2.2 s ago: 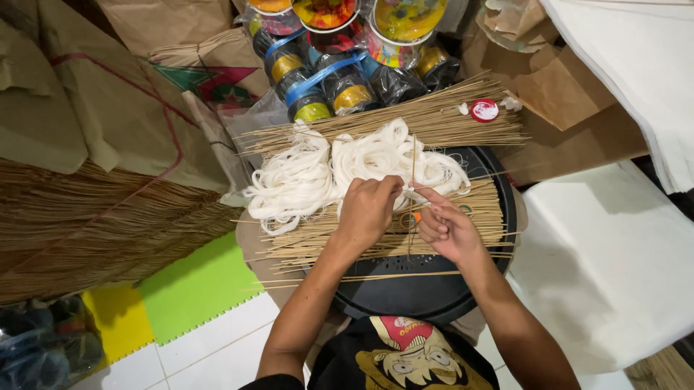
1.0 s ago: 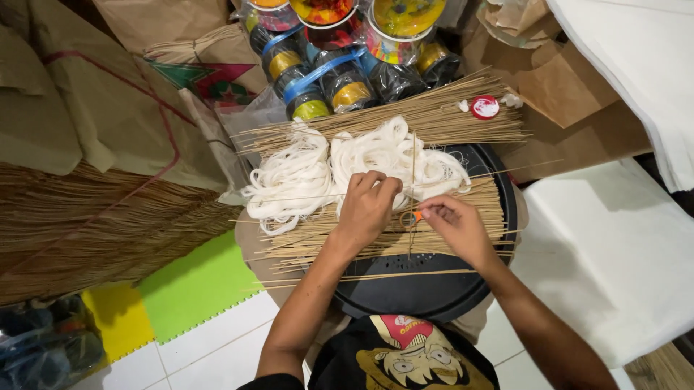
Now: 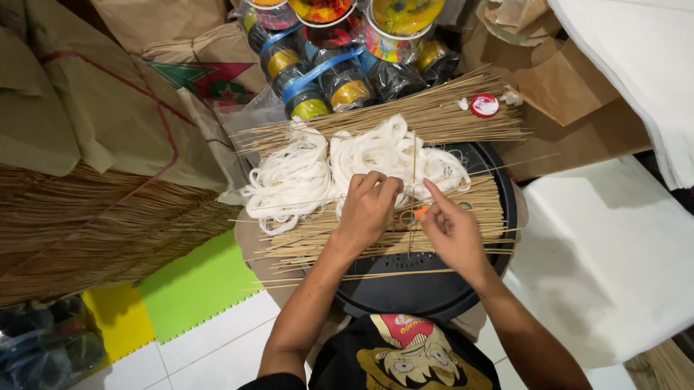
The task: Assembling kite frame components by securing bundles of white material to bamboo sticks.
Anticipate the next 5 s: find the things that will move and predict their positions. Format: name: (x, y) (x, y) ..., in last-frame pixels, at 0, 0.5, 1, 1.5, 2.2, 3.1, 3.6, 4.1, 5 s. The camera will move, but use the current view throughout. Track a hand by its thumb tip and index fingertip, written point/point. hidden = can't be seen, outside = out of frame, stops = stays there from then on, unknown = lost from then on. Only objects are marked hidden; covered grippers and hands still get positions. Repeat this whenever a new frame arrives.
right hand: (423, 218)/(426, 181) (415, 219)/(415, 185) (417, 222)/(412, 194) (432, 212)/(423, 191) (432, 198)/(420, 180) (429, 207)/(419, 191) (434, 204)/(417, 187) (421, 218)/(419, 186) (423, 216)/(416, 197)

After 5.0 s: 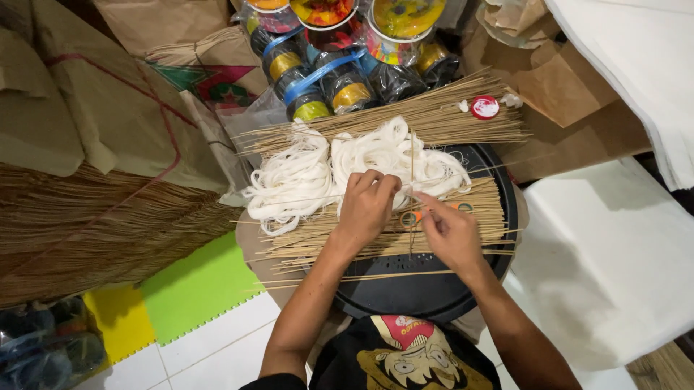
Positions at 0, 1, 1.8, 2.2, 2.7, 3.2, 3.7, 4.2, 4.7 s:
crossed bamboo stick kite frame: (412, 184) (397, 170) (403, 169) (406, 169) (405, 172) (408, 168) (417, 170) (418, 182) (421, 189)
left hand: (393, 186)/(397, 191) (380, 175)/(382, 173) (385, 174)/(388, 172) (387, 176)/(390, 172) (389, 176)/(393, 173) (390, 165)/(393, 169) (399, 170)/(401, 174) (404, 182)/(404, 182) (405, 190)/(406, 190)
right hand: (425, 215)/(417, 196) (483, 191)/(494, 173) (501, 179)/(509, 184) (466, 164)/(472, 163) (428, 174)/(430, 169) (431, 167)/(429, 166) (443, 170)/(443, 169) (439, 186)/(437, 182) (439, 191)/(439, 191)

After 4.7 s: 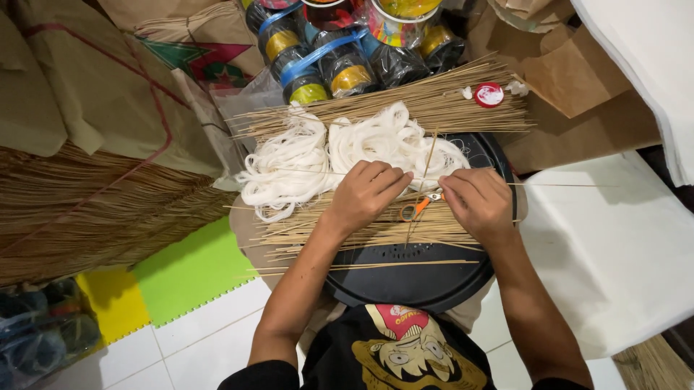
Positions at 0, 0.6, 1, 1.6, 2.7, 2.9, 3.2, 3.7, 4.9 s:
left hand: (406, 180)/(407, 179) (409, 177)/(408, 175) (409, 176)/(405, 180) (408, 175)/(401, 183) (414, 173)/(406, 184) (411, 172)/(406, 176) (408, 181)/(411, 175) (419, 188)/(422, 184) (423, 188)/(426, 186)
right hand: (441, 182)/(441, 182) (441, 180)/(443, 178) (437, 179)/(437, 179) (434, 177)/(435, 177) (427, 177)/(429, 181) (430, 176)/(430, 173) (435, 176)/(432, 173) (435, 184)/(435, 176) (442, 205)/(445, 169)

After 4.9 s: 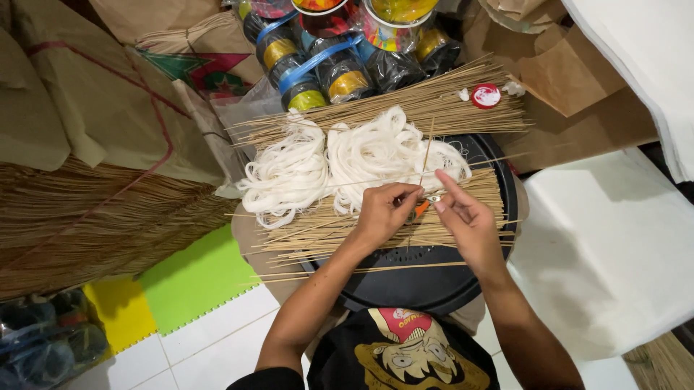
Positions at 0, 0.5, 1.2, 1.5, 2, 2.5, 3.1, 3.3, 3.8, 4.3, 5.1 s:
right hand: (440, 207)/(442, 172) (424, 210)/(424, 180) (472, 204)/(426, 176) (467, 213)/(433, 175) (429, 204)/(417, 179) (430, 203)/(420, 185) (429, 195)/(418, 180) (426, 193)/(414, 175) (425, 206)/(413, 193) (437, 188)/(428, 179) (441, 202)/(430, 188)

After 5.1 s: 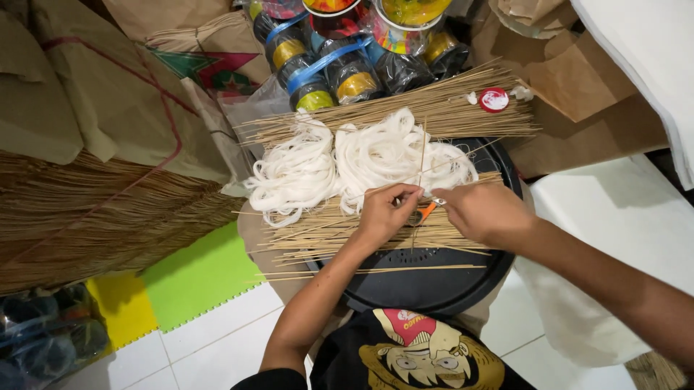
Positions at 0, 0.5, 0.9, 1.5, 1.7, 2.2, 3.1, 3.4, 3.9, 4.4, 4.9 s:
right hand: (449, 207)/(438, 192) (451, 211)/(420, 176) (430, 220)/(416, 209) (442, 200)/(417, 176) (443, 200)/(420, 173) (441, 201)/(419, 176) (442, 201)/(422, 176) (440, 205)/(419, 183) (439, 215)/(430, 181) (437, 218)/(424, 178) (416, 245)/(403, 194)

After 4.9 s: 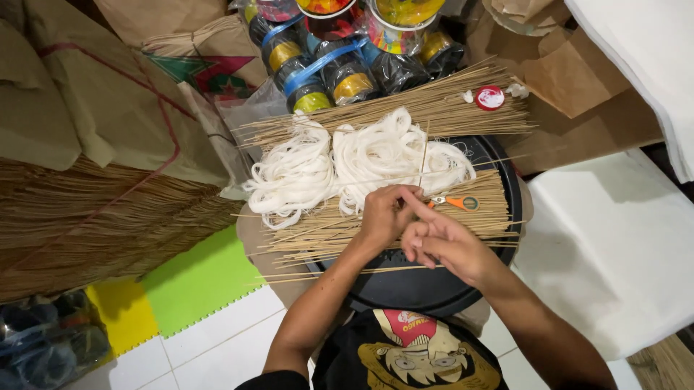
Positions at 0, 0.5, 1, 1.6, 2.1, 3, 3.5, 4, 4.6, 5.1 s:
left hand: (421, 197)/(420, 195) (420, 195)/(423, 193) (422, 197)/(424, 194) (421, 195)/(423, 192) (418, 197)/(419, 198) (417, 196)/(421, 192) (399, 182)/(405, 176) (394, 168)/(401, 173) (392, 171)/(400, 175) (395, 174)/(405, 173)
right hand: (414, 244)/(400, 194) (437, 219)/(426, 181) (431, 224)/(426, 177) (430, 225)/(431, 178) (407, 233)/(402, 184) (423, 170)/(425, 175) (428, 171)/(423, 167) (419, 173)/(418, 170) (419, 160)/(425, 166) (427, 172)/(427, 171)

